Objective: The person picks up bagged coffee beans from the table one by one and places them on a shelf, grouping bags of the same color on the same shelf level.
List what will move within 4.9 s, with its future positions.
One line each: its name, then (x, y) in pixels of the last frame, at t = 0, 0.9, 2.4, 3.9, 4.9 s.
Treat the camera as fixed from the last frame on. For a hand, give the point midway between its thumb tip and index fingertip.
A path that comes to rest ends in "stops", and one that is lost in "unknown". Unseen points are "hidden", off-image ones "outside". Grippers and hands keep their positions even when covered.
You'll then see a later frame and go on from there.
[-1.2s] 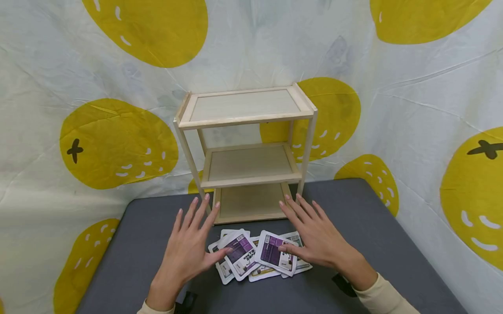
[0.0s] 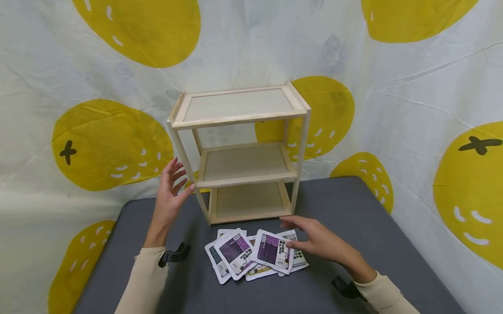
purple and white coffee bag: (273, 251) (273, 251) (276, 251) (277, 235) (271, 216)
right hand: (288, 233) (282, 238) (277, 247) (283, 229) (282, 210)

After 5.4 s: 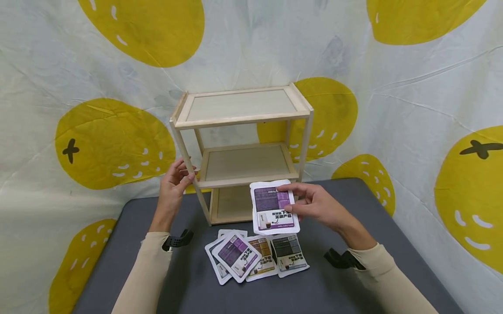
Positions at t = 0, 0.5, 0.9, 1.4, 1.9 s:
purple and white coffee bag: (274, 207) (274, 194) (275, 183) (276, 164) (276, 140)
right hand: (287, 200) (289, 188) (290, 176) (292, 157) (293, 136)

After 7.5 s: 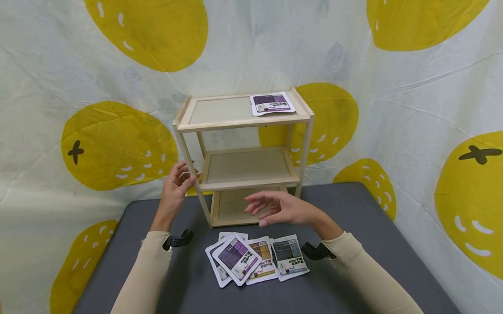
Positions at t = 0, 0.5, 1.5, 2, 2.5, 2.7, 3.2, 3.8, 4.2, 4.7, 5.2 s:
purple and white coffee bag: (237, 258) (237, 258) (237, 258) (237, 258) (237, 258) (237, 257) (242, 257) (245, 257) (248, 254) stops
right hand: (258, 213) (252, 227) (246, 238) (244, 242) (241, 249) (241, 251) (247, 253) (251, 252) (253, 249) (256, 247) (256, 245)

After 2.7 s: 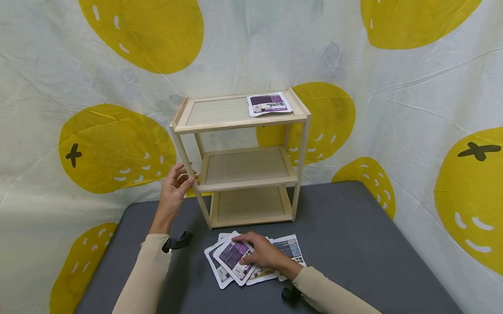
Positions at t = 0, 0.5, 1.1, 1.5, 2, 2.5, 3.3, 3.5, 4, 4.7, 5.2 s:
purple and white coffee bag: (237, 257) (241, 258) (244, 257) (247, 254) (249, 254) (249, 252) (248, 242) (248, 238) (251, 222) (250, 213) (250, 202)
right hand: (240, 252) (246, 253) (250, 252) (252, 249) (255, 247) (255, 245) (257, 233) (258, 230) (261, 215) (262, 205) (263, 194)

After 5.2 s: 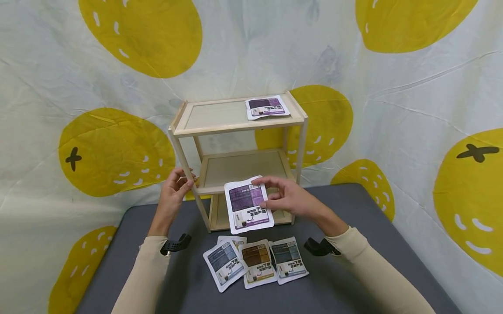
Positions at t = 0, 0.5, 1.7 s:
purple and white coffee bag: (248, 204) (246, 195) (242, 157)
right hand: (261, 196) (260, 187) (258, 148)

